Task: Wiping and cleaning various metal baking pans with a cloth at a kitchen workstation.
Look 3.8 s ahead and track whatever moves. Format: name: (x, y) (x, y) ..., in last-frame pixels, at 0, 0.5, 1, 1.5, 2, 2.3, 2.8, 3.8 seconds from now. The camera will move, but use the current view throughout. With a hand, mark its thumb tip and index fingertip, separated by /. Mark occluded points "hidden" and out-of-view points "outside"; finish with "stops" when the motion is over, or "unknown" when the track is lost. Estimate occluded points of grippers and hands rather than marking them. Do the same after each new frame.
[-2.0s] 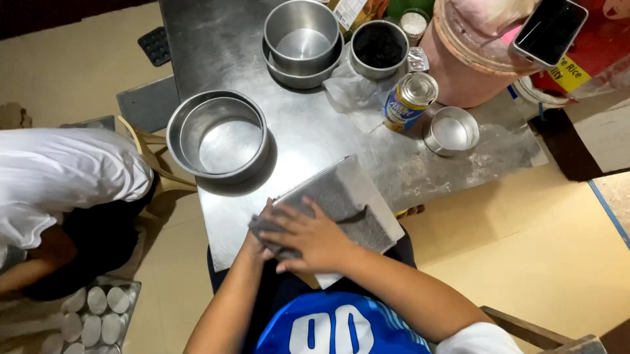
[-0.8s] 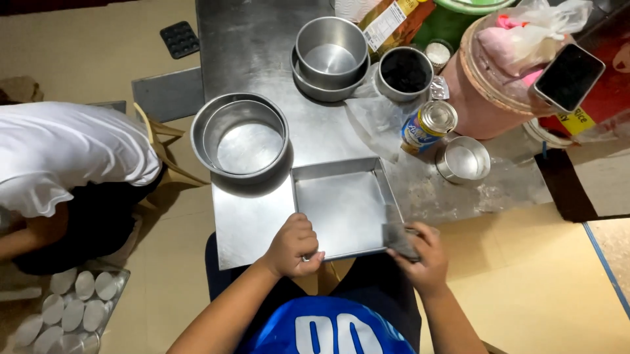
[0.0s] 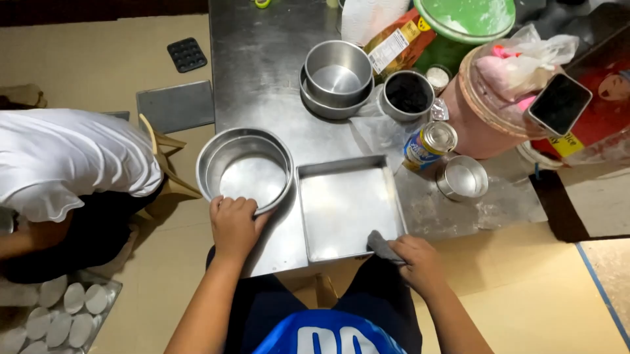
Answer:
square metal baking pan: (349, 208) (322, 61) (335, 84) stops
gray cloth: (384, 248) (350, 102) (352, 108) (367, 222) (366, 226) (364, 229) (367, 228) (419, 243)
medium round metal cake pan: (248, 173) (242, 181) (244, 180) (267, 174) (261, 166) (264, 169) (257, 171) (338, 259)
large round metal cake pan: (244, 172) (239, 181) (238, 178) (266, 176) (250, 172) stops
left hand: (270, 210)/(253, 212) (269, 221)/(255, 221) (271, 220)/(251, 222) (279, 208)/(264, 212) (275, 190)/(258, 197) (278, 194)/(257, 195) (272, 182)/(247, 193) (346, 306)/(310, 299)
right hand: (399, 256)/(388, 243) (360, 112)/(353, 96) (362, 132)/(363, 99) (373, 241)/(370, 223) (368, 245)/(365, 229) (365, 247)/(362, 231) (368, 248)/(366, 232) (438, 234)/(438, 226)

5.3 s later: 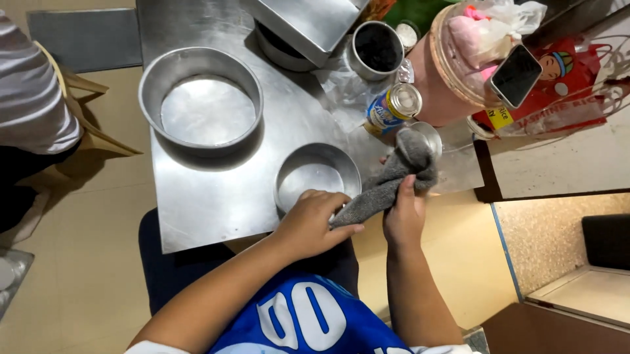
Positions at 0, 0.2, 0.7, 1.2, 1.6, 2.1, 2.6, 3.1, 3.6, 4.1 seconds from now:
gray cloth: (392, 182) (369, 207) (290, 264) (455, 194) (319, 210) (325, 229) hidden hidden hidden hidden
medium round metal cake pan: (318, 182) (318, 182) (318, 182) (313, 184) (315, 187) (333, 204) (327, 198) (325, 175) (309, 172) (292, 184)
left hand: (358, 231)/(347, 201) (339, 205)/(340, 208) (313, 253)/(332, 254) (291, 206)/(277, 171) (284, 192)/(262, 155) (299, 211)/(320, 187) (308, 227)/(332, 219) (299, 203)/(278, 170) (320, 198)/(323, 157) (287, 225)/(255, 193)
right hand: (413, 177)/(407, 158) (419, 189)/(432, 180) (338, 306)/(324, 226) (485, 212)/(487, 185) (339, 254)/(320, 217) (285, 275)/(294, 215) (339, 184)/(324, 176) (294, 195)/(296, 172) (275, 202)/(282, 166) (274, 246)/(261, 208)

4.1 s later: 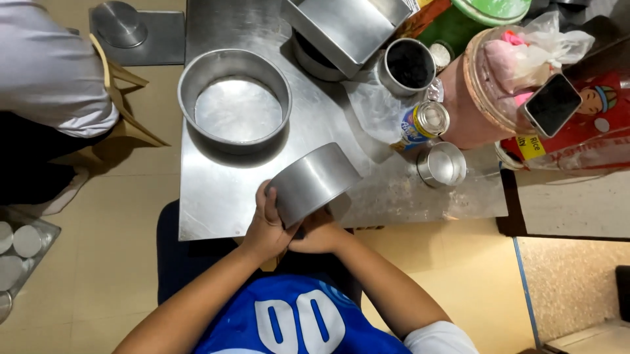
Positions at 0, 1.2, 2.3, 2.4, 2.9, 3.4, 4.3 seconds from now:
gray cloth: hidden (304, 238) (298, 235) (297, 235) (335, 250) (366, 200) (320, 220)
medium round metal cake pan: (313, 183) (330, 175) (328, 191) (329, 186) (304, 195) (312, 219) (308, 212)
left hand: (303, 223)/(277, 187) (315, 211)/(319, 159) (312, 229)/(293, 169) (299, 232)/(293, 171) (245, 172)/(271, 148) (262, 182)/(278, 207) (282, 193)/(289, 206)
right hand: (288, 241)/(280, 204) (308, 194)/(310, 167) (295, 218)/(302, 185) (296, 221)/(301, 192) (332, 233)/(333, 209) (348, 203)/(349, 183) (350, 223)/(352, 207)

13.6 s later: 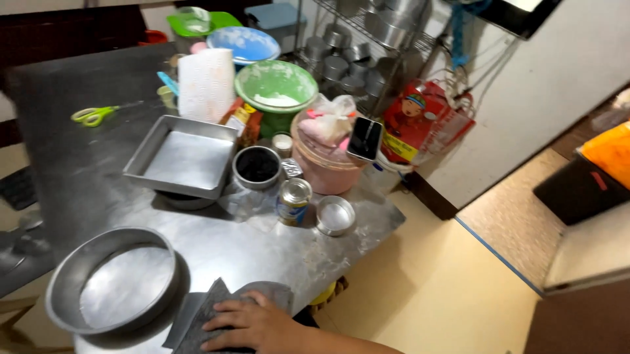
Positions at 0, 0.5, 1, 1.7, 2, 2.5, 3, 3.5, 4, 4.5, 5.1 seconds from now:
gray cloth: (231, 313) (216, 320) (213, 306) (190, 320) (194, 332) (203, 330) (195, 321) (202, 319) (190, 317) (198, 323) (213, 319)
medium round metal cake pan: hidden hidden hidden hidden hidden hidden hidden hidden (230, 318) (211, 314) (237, 305)
right hand: outside/(213, 349) outside outside/(161, 337) outside outside outside/(193, 353) outside/(179, 339) (223, 339)/(197, 321) (205, 334)/(179, 324) (219, 341)/(192, 337) outside/(198, 338)

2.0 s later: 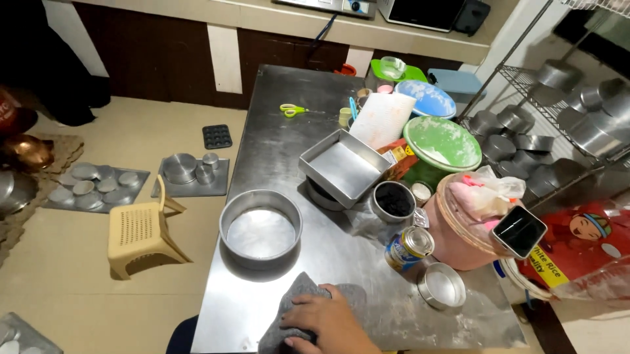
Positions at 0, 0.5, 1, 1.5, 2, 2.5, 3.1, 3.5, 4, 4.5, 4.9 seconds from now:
gray cloth: (313, 310) (317, 313) (315, 301) (322, 304) (315, 295) (319, 305) (330, 310) (325, 309) (319, 300) (321, 300) (320, 305)
medium round metal cake pan: hidden hidden hidden hidden (311, 316) (308, 303) (321, 309) (319, 301) (313, 290) stops
right hand: (290, 346)/(287, 328) (298, 349)/(300, 326) (299, 333)/(297, 308) (329, 332)/(319, 302) (320, 318)/(305, 296) (329, 332)/(311, 313) (318, 340)/(312, 318) (332, 334)/(320, 309) (327, 322)/(318, 300) stops

